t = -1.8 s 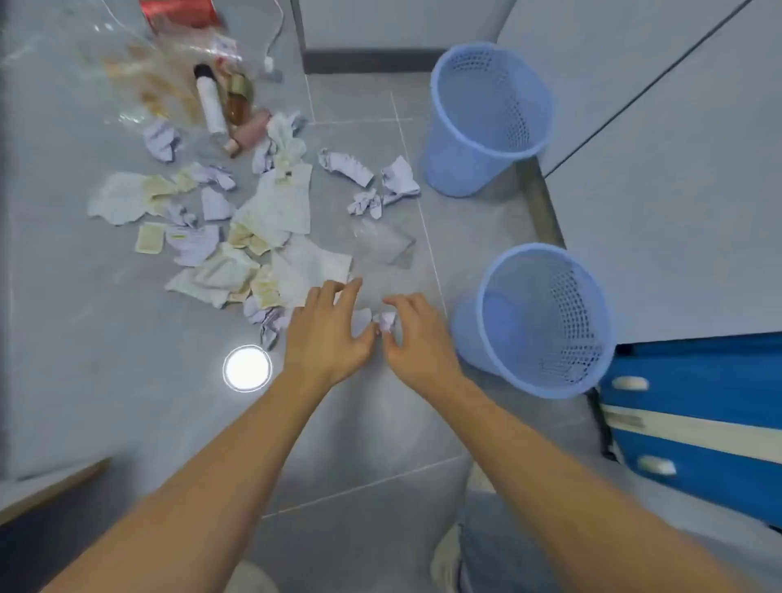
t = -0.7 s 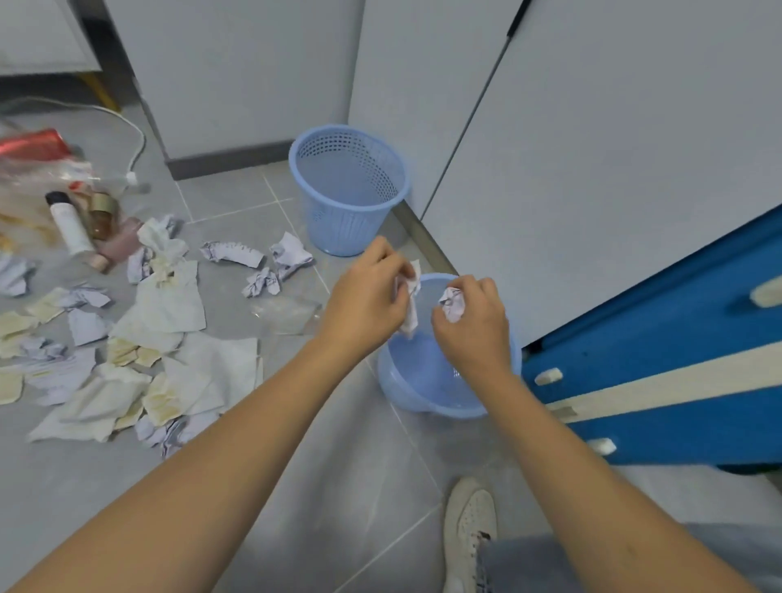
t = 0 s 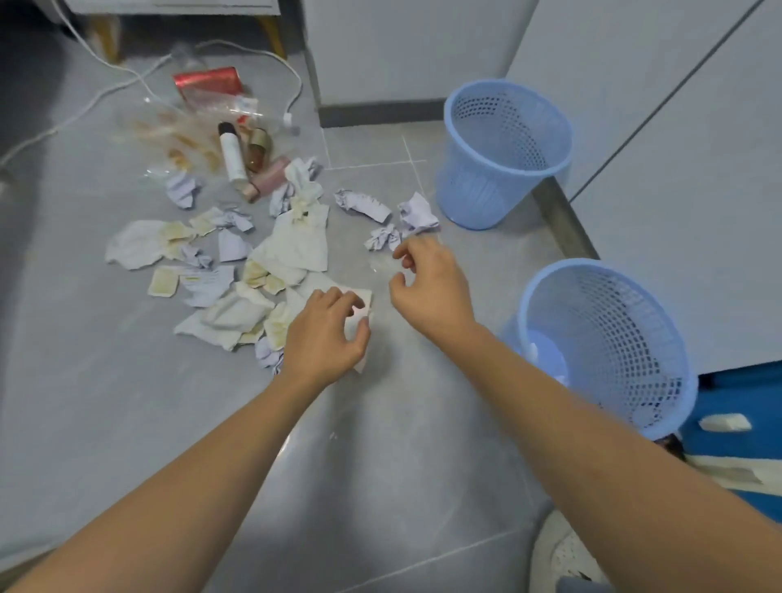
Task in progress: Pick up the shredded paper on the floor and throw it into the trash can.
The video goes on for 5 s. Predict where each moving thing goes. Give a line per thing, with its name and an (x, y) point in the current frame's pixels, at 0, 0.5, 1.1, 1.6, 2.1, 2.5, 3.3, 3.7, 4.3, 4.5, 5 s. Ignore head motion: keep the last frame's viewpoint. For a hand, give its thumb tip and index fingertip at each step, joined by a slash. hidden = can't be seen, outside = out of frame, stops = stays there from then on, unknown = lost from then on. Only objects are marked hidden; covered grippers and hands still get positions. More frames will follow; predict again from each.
crumpled printed paper scrap: (283, 370) (283, 370) (289, 376) (418, 297) hidden hidden hidden hidden hidden hidden hidden
crumpled paper scrap: (306, 358) (306, 358) (319, 354) (470, 294) hidden hidden hidden hidden hidden hidden hidden
crumpled paper scrap: (265, 351) (265, 351) (265, 351) (265, 351) (265, 351) (274, 355) (291, 362) (372, 299) hidden hidden hidden
yellow and white sachet: (279, 328) (279, 328) (279, 328) (279, 328) (279, 328) (279, 328) (304, 328) (416, 303) (517, 339) (553, 352) hidden
left hand: (364, 319)/(360, 311) (269, 402)/(250, 377) (282, 382)/(285, 370) (414, 304)/(416, 297) (539, 313)/(532, 288) (305, 355)/(298, 349) (296, 377)/(286, 367) (371, 324)/(362, 303) (492, 328)/(482, 302) (359, 343)/(353, 342) (314, 343)/(290, 318)
right hand: (403, 277)/(399, 261) (306, 397)/(306, 364) (326, 361)/(319, 355) (465, 299)/(467, 284) (585, 323)/(583, 292) (327, 346)/(319, 330) (331, 347)/(321, 343) (431, 319)/(421, 306) (529, 316)/(522, 302) (381, 331)/(371, 322) (333, 332)/(317, 301)

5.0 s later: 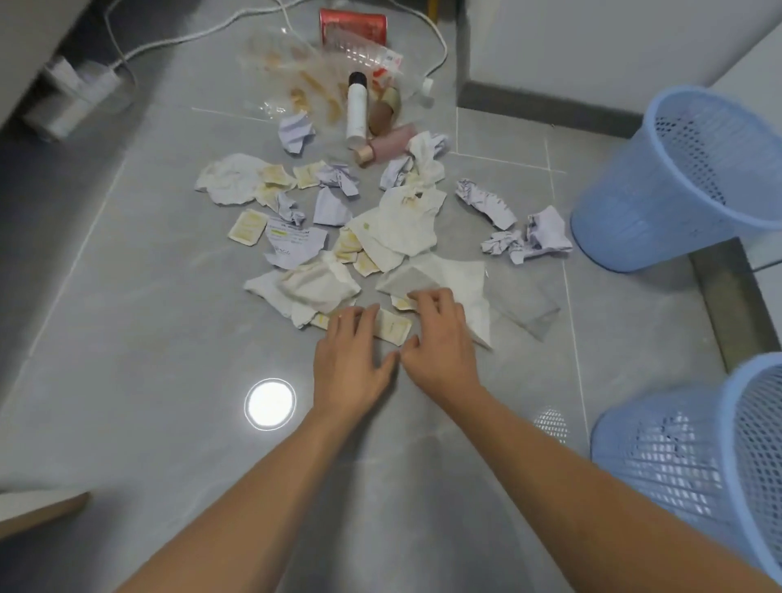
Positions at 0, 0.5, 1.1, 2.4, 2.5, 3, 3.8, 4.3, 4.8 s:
yellow and white sachet: (391, 326) (392, 341) (376, 363) (375, 355) (374, 355) (386, 353) hidden hidden hidden
yellow and white sachet: (403, 302) (404, 308) (412, 319) (405, 314) (398, 310) (428, 341) hidden hidden hidden
large white tissue sheet: (446, 284) (446, 284) (446, 284) (446, 284) (446, 284) (446, 284) (446, 284) (446, 284) (446, 342)
left hand: (395, 352)/(374, 312) (388, 349)/(379, 344) (375, 361)/(368, 361) (372, 354)/(365, 353) (371, 354)/(362, 355) (384, 354)/(374, 351) outside (440, 379)/(417, 344) (408, 366)/(412, 363)
right hand: (421, 345)/(413, 302) (421, 332)/(411, 315) (428, 340)/(428, 338) (407, 321)/(413, 313) (409, 317)/(411, 317) (461, 349)/(443, 347) outside (500, 359)/(496, 339) (473, 365)/(484, 322)

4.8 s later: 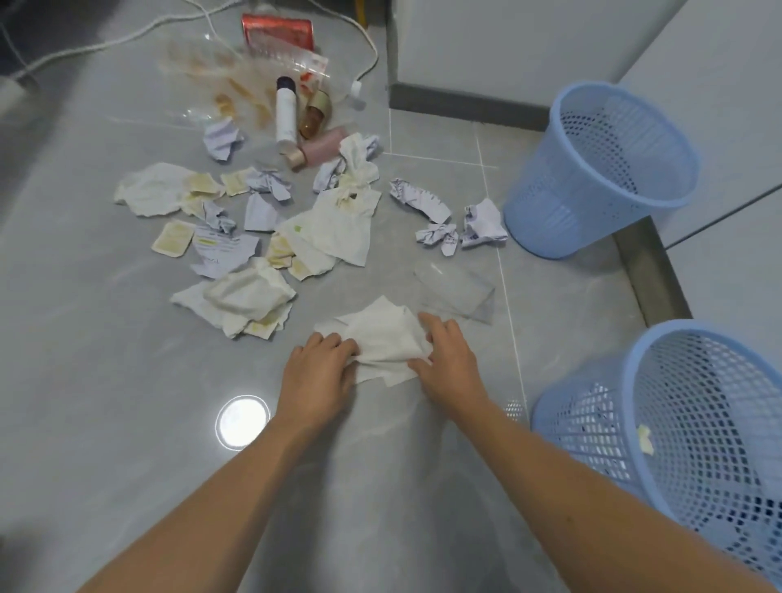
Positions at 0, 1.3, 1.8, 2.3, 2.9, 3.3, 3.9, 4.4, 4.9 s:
large white tissue sheet: (385, 339) (679, 481) stops
crumpled white tissue with sachet: (217, 312) (217, 312) (217, 312) (224, 321) (242, 324) (210, 333) (176, 355) (187, 370) (175, 356)
folded white tissue: (249, 290) (249, 290) (249, 290) (233, 297) (296, 294) (322, 289) (251, 356) (256, 346) (290, 318)
left hand: (346, 366)/(351, 363) (732, 460)/(706, 415) (360, 322)/(359, 317) (236, 335)/(189, 286) (219, 335)/(206, 337) (172, 333)/(177, 322) (155, 381)/(163, 322) (160, 371)/(172, 344) (135, 356)/(140, 349)
right hand: (412, 359)/(420, 316) (762, 475)/(763, 435) (411, 309)/(402, 291) (241, 318)/(228, 283) (313, 301)/(298, 286) (342, 296)/(325, 280) (276, 353)/(267, 349) (285, 339)/(277, 334) (297, 332)/(291, 305)

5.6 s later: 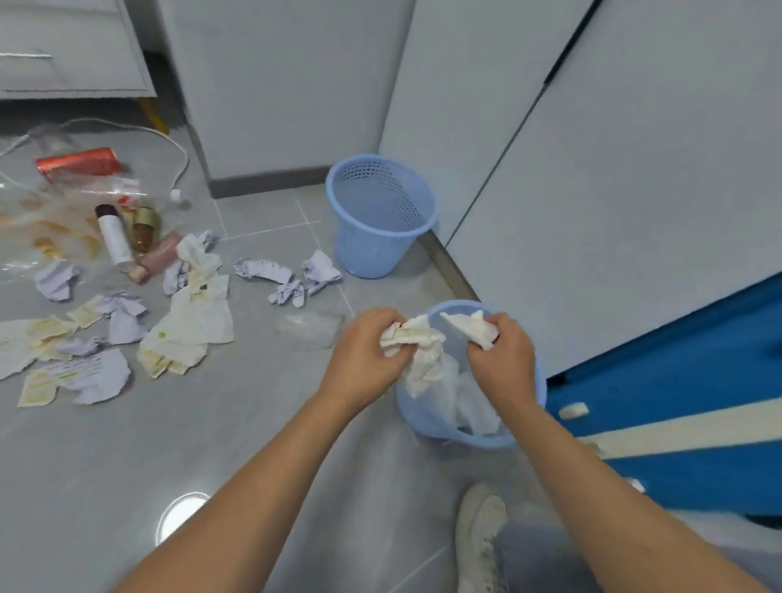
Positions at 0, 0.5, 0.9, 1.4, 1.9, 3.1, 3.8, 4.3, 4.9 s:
crumpled white tissue with sachet: (417, 348) (441, 381) hidden hidden hidden hidden hidden hidden hidden
stained white tissue sheet: (193, 319) (193, 319) (193, 319) (205, 323) (263, 327) (462, 356) stops
small clear plastic bag: (312, 328) (312, 328) (312, 328) (294, 337) (322, 332) (479, 386) stops
yellow and white sachet: hidden hidden hidden hidden (162, 406) (162, 406) (167, 409) (246, 353) hidden
pair of yellow sachets: (159, 361) (159, 361) (159, 361) (159, 361) (159, 361) (159, 361) (160, 380) (263, 331) (442, 389)
left hand: (409, 349)/(402, 343) (426, 343)/(416, 326) (256, 364)/(249, 349) (214, 354)/(209, 346) (240, 349)/(250, 343) (219, 368)/(222, 363) (173, 416)/(162, 410) (242, 365)/(239, 363) (441, 366)/(437, 347)
right hand: (479, 341)/(480, 336) (462, 346)/(465, 320) (301, 336)/(302, 320) (300, 348)/(301, 324) (334, 349)/(338, 349) (265, 337)/(257, 328) (171, 382)/(158, 374) (273, 333)/(265, 324) (455, 369)/(451, 344)

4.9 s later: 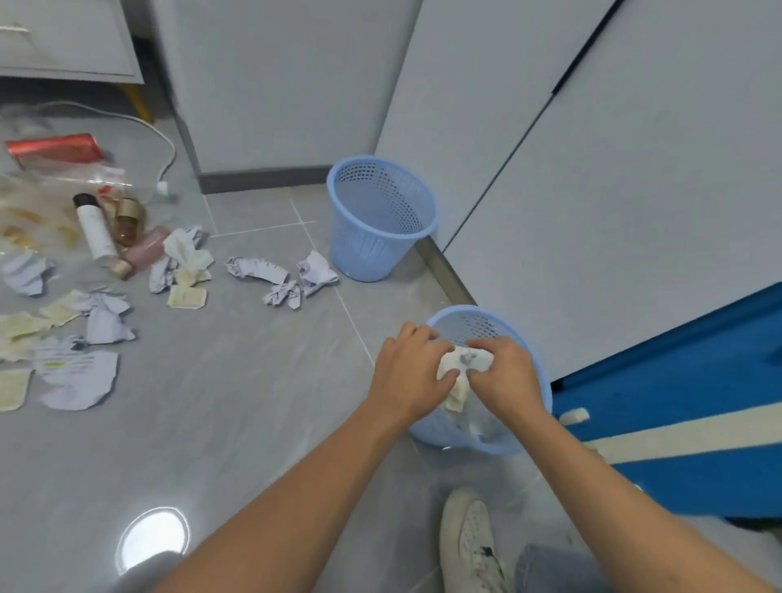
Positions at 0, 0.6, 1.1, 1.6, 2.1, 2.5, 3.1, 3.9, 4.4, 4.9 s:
curved printed paper strip: (257, 269) (257, 269) (265, 267) (268, 287) (361, 292) hidden hidden hidden hidden hidden
twisted printed paper scrap: (283, 293) (283, 293) (283, 293) (295, 295) (369, 285) hidden hidden hidden hidden hidden
crumpled paper wad: (316, 273) (316, 273) (315, 269) (329, 304) (404, 284) (497, 385) hidden hidden hidden hidden
torn paper with highlighted text: (77, 378) (77, 378) (77, 378) (77, 378) (77, 378) (77, 378) (77, 378) (77, 378) (93, 375) (86, 426)
small crumpled printed scrap: (61, 347) (61, 347) (61, 347) (61, 347) (61, 347) (61, 347) (61, 347) (61, 347) (80, 345) (11, 346)
flat folded paper piece: (106, 326) (106, 326) (106, 326) (106, 326) (106, 326) (106, 326) (106, 326) (106, 326) (125, 340) (102, 298)
left hand: (458, 370)/(451, 351) (226, 301)/(222, 294) (263, 283)/(259, 261) (292, 304)/(290, 293) (355, 290)/(370, 273) (470, 354)/(504, 322) (370, 281)/(373, 277) (34, 363)/(29, 346) (65, 381)/(69, 358) outside
right hand: (468, 373)/(463, 348) (280, 296)/(273, 283) (323, 286)/(314, 272) (320, 306)/(320, 290) (383, 287)/(395, 264) (478, 388)/(496, 359) (398, 267)/(391, 250) (88, 343)/(81, 314) (126, 349)/(122, 330) (115, 303)/(102, 294)

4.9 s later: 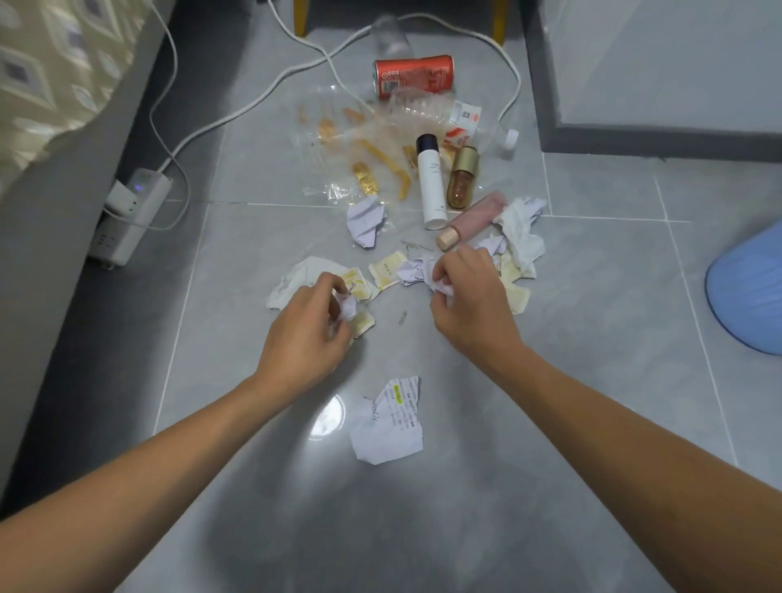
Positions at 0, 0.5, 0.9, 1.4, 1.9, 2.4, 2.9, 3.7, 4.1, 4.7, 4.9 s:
torn paper with highlighted text: (389, 423) (389, 423) (389, 423) (389, 423) (389, 423) (389, 423) (389, 423) (380, 430) (382, 298) (432, 296) (515, 300)
small crumpled printed scrap: (347, 307) (323, 296) (325, 293) (663, 248) outside hidden hidden hidden hidden hidden hidden
rounded white tissue piece: (301, 280) (319, 279) (318, 296) (668, 242) outside hidden hidden hidden hidden hidden hidden
flat folded paper piece: (439, 281) (410, 279) (441, 294) (766, 302) outside hidden hidden hidden hidden hidden hidden
crumpled paper scrap: (413, 270) (412, 271) (458, 299) outside outside hidden hidden hidden hidden hidden hidden
yellow and white sachet: (330, 353) (330, 353) (330, 353) (330, 353) (330, 353) (330, 353) (330, 353) (341, 338) (350, 315) (372, 336) (442, 328)
yellow and white sachet: (360, 323) (360, 323) (360, 323) hidden hidden hidden hidden (357, 314) (362, 325) (386, 342) (464, 334)
left hand: (344, 317)/(342, 299) (329, 311)/(326, 286) (327, 301)/(334, 291) (705, 275)/(727, 250) outside outside (410, 325)/(405, 322) (331, 358)/(347, 339) (339, 327)/(352, 319) (371, 340)/(368, 334) (441, 338)/(444, 328)
right hand: (451, 294)/(446, 282) (414, 290)/(411, 291) (448, 307)/(456, 288) (775, 328)/outside outside outside (522, 336)/(509, 318) (400, 417)/(402, 411) (407, 298)/(406, 296) (466, 315)/(458, 312) (545, 329)/(549, 323)

